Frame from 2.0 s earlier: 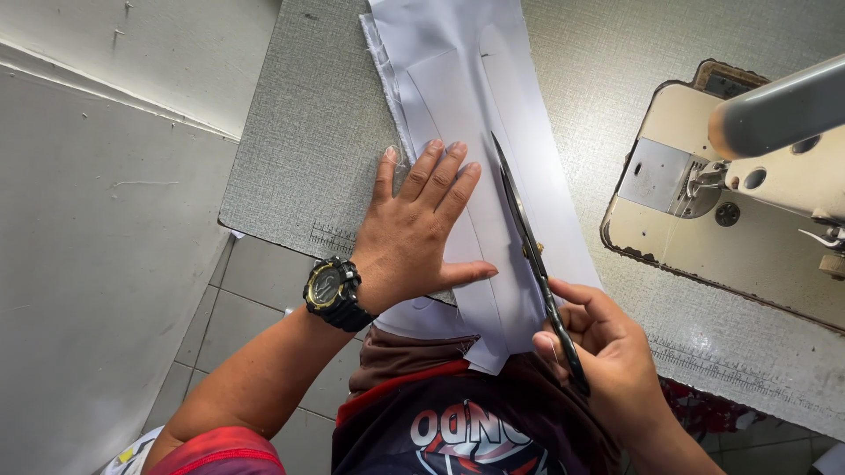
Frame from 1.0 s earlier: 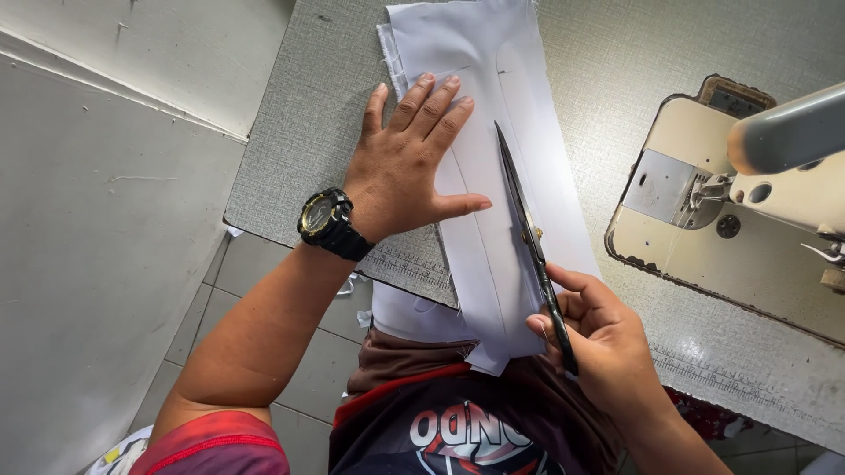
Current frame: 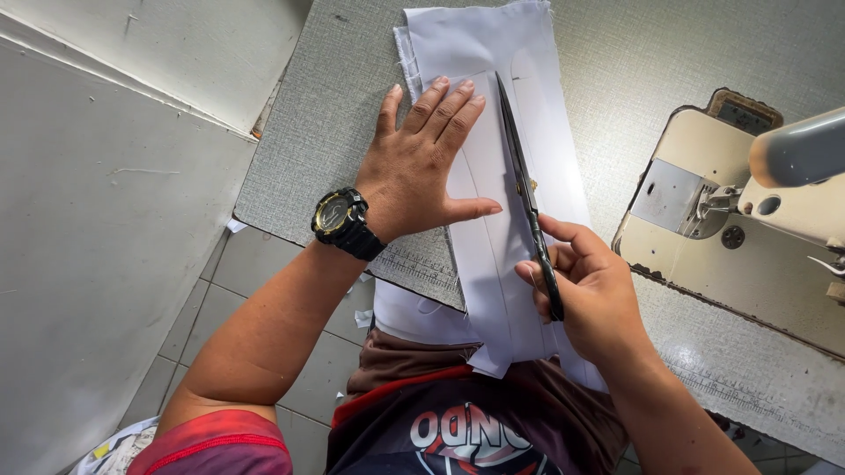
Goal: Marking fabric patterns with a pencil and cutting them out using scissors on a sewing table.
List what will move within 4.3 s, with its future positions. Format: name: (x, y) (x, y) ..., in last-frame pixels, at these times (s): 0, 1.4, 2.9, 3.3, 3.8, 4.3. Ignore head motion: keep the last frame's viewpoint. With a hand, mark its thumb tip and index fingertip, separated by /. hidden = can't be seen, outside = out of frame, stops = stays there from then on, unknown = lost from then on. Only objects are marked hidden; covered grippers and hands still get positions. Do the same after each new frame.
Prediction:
black tailor's scissors: (526, 189) (516, 100) (667, 305) (666, 293) (662, 288) (677, 315)
wide white marked fabric strip: (483, 182) (472, 182) (452, 189) (450, 186) (452, 185) (426, 144)
narrow white fabric strip: hidden (567, 270) (505, 279) (500, 280) (498, 278) (499, 257)
left hand: (498, 211)/(477, 99) (488, 203)/(476, 100) (480, 299)/(499, 280) (477, 300)/(498, 280) (477, 301)/(497, 280) (503, 243)/(516, 199)
right hand: (521, 266)/(534, 219) (517, 180)/(532, 136) (697, 395)/(681, 334) (695, 381)/(676, 324) (688, 382)/(673, 322) (694, 416)/(695, 345)

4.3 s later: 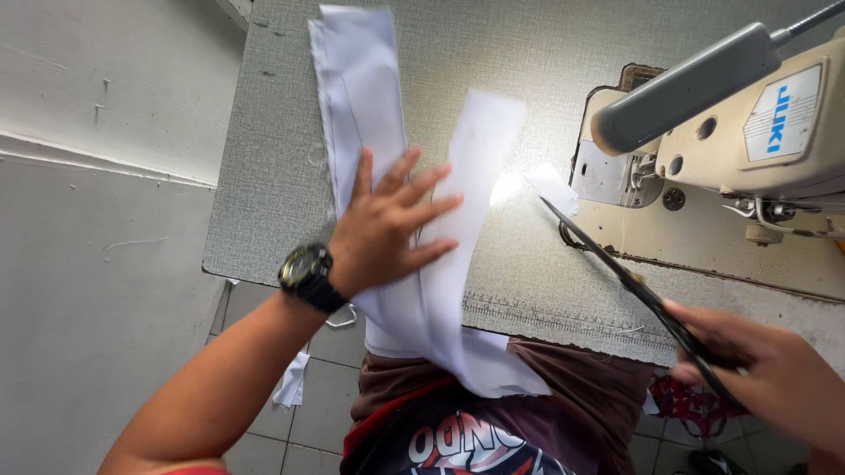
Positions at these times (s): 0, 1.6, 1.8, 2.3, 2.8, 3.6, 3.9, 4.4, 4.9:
black tailor's scissors: (631, 281) (814, 286) stops
wide white marked fabric strip: (370, 165) (464, 187) stops
narrow white fabric strip: (449, 257) (620, 279) (649, 275) (436, 348) (438, 366) (101, 417) (87, 442) outside (363, 371)
left hand: (454, 243)/(458, 200) (674, 422)/(676, 401) (699, 299)/(723, 280) (302, 318)/(288, 294) (278, 362)/(272, 350) outside outside outside (236, 361)/(229, 354)
right hand: (677, 377)/(666, 307) (764, 451)/(781, 392) outside/(756, 428) (606, 432)/(595, 399) (579, 437)/(563, 403) (464, 327)/(482, 314) (424, 310)/(432, 301) outside/(231, 413) (519, 384)/(518, 376)

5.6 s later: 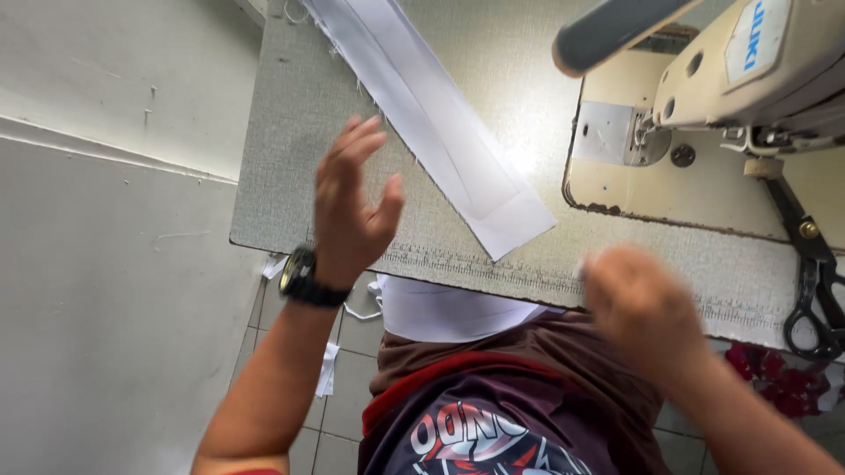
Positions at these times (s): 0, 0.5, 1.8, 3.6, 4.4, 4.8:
black tailor's scissors: (808, 234) (808, 229) (562, 286) (626, 331) (579, 314) (568, 275)
wide white marked fabric strip: (422, 112) (439, 169) (400, 209) hidden (414, 136) (412, 194)
left hand: (392, 179)/(383, 142) (500, 243)/(490, 189) (462, 259)/(439, 206) unknown
right hand: (592, 279)/(594, 301) (815, 325)/(836, 282) (561, 394)/(577, 336) (645, 456)/(646, 378) (599, 430)/(603, 357) (567, 382)/(581, 326)

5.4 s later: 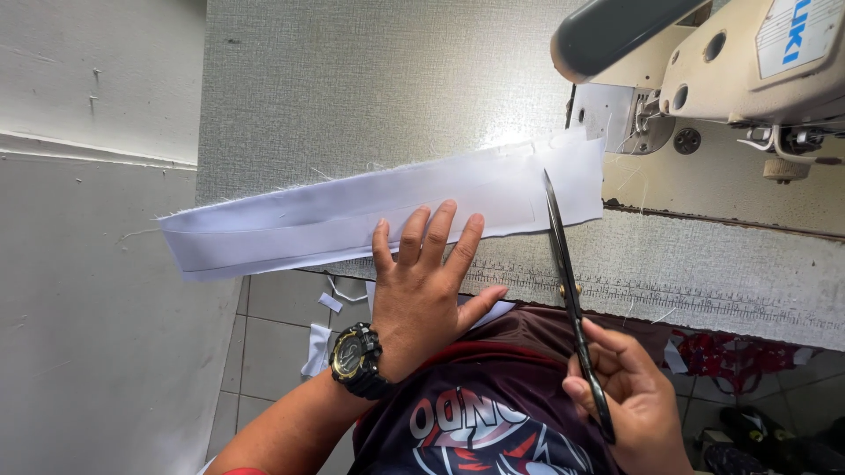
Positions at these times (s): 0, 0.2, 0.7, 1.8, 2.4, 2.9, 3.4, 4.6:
black tailor's scissors: (569, 290) (563, 276) (565, 270) outside outside stops
wide white marked fabric strip: (385, 208) (378, 217) (368, 228) (394, 56) (335, 129) (433, 194) (469, 207) (470, 245)
left hand: (506, 288)/(478, 220) (507, 297)/(478, 229) (506, 307)/(481, 241) (405, 115)/(386, 77) (334, 170)/(334, 145) (398, 205)/(394, 195) (434, 212)/(432, 203) (420, 204)/(401, 197)
right hand: (568, 384)/(582, 323) (564, 369)/(574, 310) (568, 365)/(579, 305) (795, 266)/(831, 214) (682, 175)/(729, 149) (631, 217)/(631, 198) (646, 205)/(642, 184) (591, 259)/(606, 253)

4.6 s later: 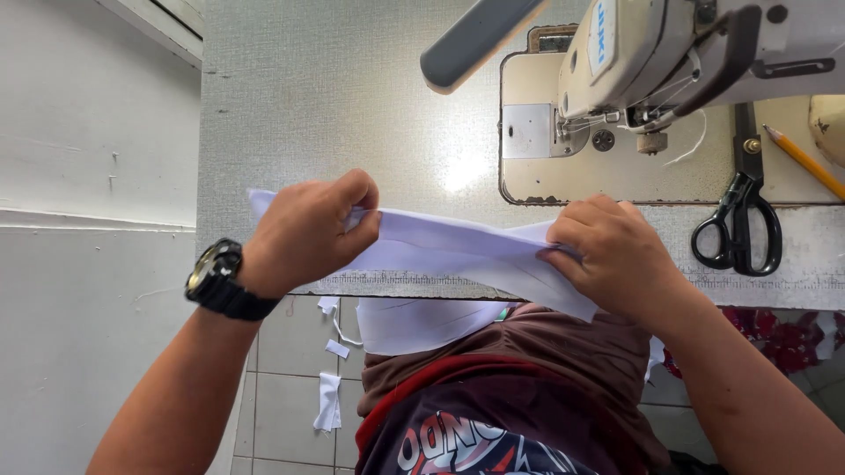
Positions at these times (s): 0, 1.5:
wide white marked fabric strip: (429, 248) (456, 223)
left hand: (379, 216)/(362, 211) (253, 206)/(255, 214)
right hand: (541, 251)/(555, 244) (620, 188)/(646, 225)

